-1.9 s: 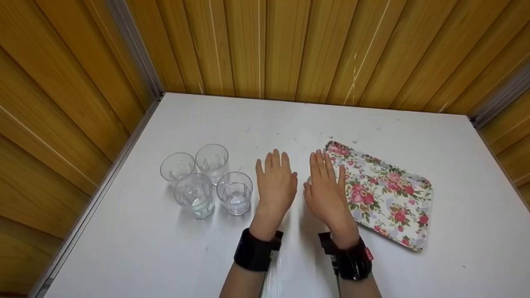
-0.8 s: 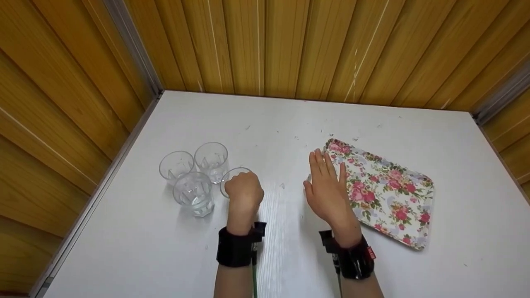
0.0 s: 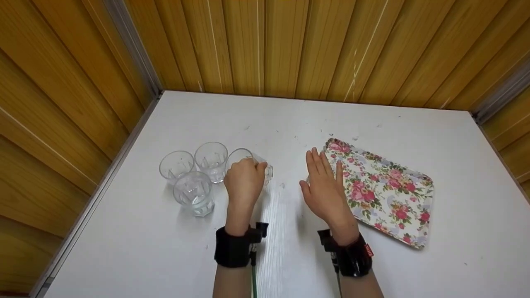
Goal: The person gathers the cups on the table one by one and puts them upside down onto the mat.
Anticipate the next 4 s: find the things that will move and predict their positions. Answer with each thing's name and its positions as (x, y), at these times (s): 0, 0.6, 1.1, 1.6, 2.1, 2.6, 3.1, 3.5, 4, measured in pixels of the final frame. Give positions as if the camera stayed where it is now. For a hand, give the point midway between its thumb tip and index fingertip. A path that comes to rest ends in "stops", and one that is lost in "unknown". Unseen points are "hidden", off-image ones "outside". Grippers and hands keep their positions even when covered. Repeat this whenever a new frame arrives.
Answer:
short clear glass tumbler: (248, 168) (260, 164) (268, 163) (274, 163) (279, 165) (283, 167) (287, 166) (289, 166) (292, 166)
left hand: (266, 173) (274, 171) (280, 170) (283, 172) (288, 173) stops
right hand: (310, 169) (303, 170) (299, 171) (297, 172) (297, 172) (298, 172) (300, 171) (301, 171) (306, 170)

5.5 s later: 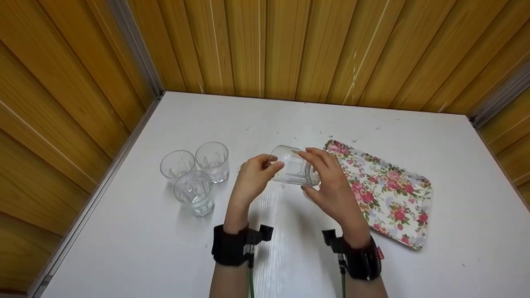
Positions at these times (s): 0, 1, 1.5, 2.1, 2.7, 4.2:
short clear glass tumbler: (295, 166) (297, 166) (299, 168) (300, 169) (304, 171) (305, 177)

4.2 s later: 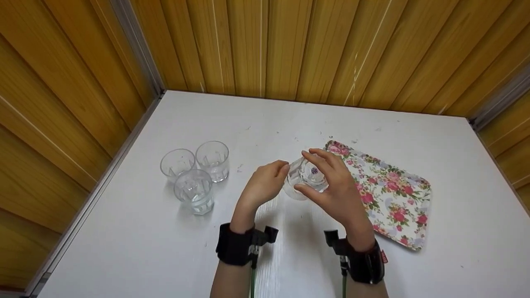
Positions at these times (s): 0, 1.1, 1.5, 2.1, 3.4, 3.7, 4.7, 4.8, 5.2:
short clear glass tumbler: (306, 176) (312, 180) (316, 178) (323, 176) (336, 176) (339, 177) (351, 177) (353, 177) (362, 177)
left hand: (294, 168) (298, 175) (288, 172) (256, 166) (222, 170) (215, 171) (219, 193) (217, 193) (214, 193)
right hand: (304, 173) (309, 169) (313, 167) (321, 167) (334, 168) (337, 169) (352, 168) (354, 167) (363, 169)

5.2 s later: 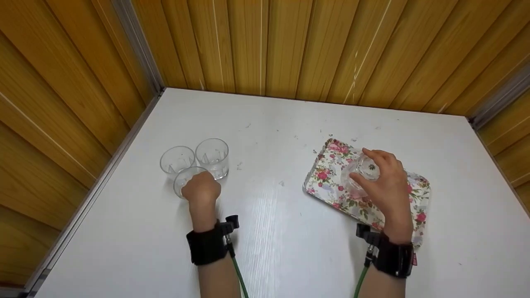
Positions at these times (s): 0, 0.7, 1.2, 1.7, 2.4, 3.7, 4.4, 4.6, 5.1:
short clear glass tumbler: (361, 175) (374, 175) (379, 176) (387, 179) (390, 181) (395, 184) (395, 185) (397, 185) (403, 183)
left hand: (214, 190) (217, 191) (215, 191) (215, 191) (207, 196) (204, 199) (206, 200) (208, 200) (213, 199)
right hand: (362, 166) (374, 167) (380, 167) (390, 171) (396, 173) (402, 174) (403, 174) (406, 174) (415, 168)

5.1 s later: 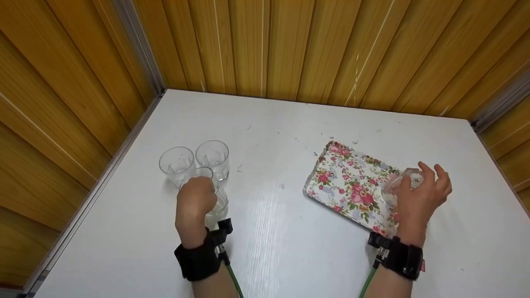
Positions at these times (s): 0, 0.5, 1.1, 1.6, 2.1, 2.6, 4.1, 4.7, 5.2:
tall clear glass tumbler: (204, 195) (204, 196) (208, 194) (208, 192) (212, 184) (217, 176) (234, 163) (243, 159) (247, 158)
left hand: (212, 202) (211, 201) (211, 196) (215, 192) (220, 189) (229, 182) (246, 175) (253, 173) (256, 171)
right hand: (417, 172) (378, 158) (358, 159) (351, 161) (350, 161) (346, 163) (332, 166) (329, 168) (327, 169)

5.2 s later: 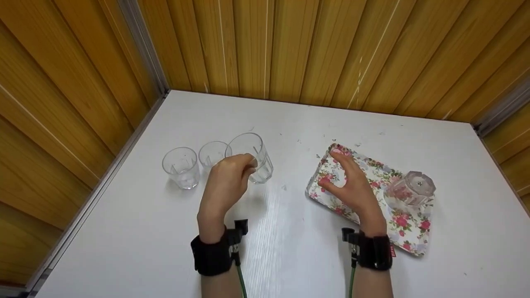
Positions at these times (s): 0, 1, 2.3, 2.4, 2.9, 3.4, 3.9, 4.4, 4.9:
tall clear glass tumbler: (250, 159) (260, 158) (282, 162) (284, 163) (291, 164) (294, 163) (296, 163) (300, 162) (304, 163)
left hand: (259, 172) (269, 174) (291, 180) (293, 180) (297, 183) (301, 179) (298, 176) (294, 175) (292, 176)
right hand: (329, 171) (314, 173) (303, 177) (303, 177) unknown

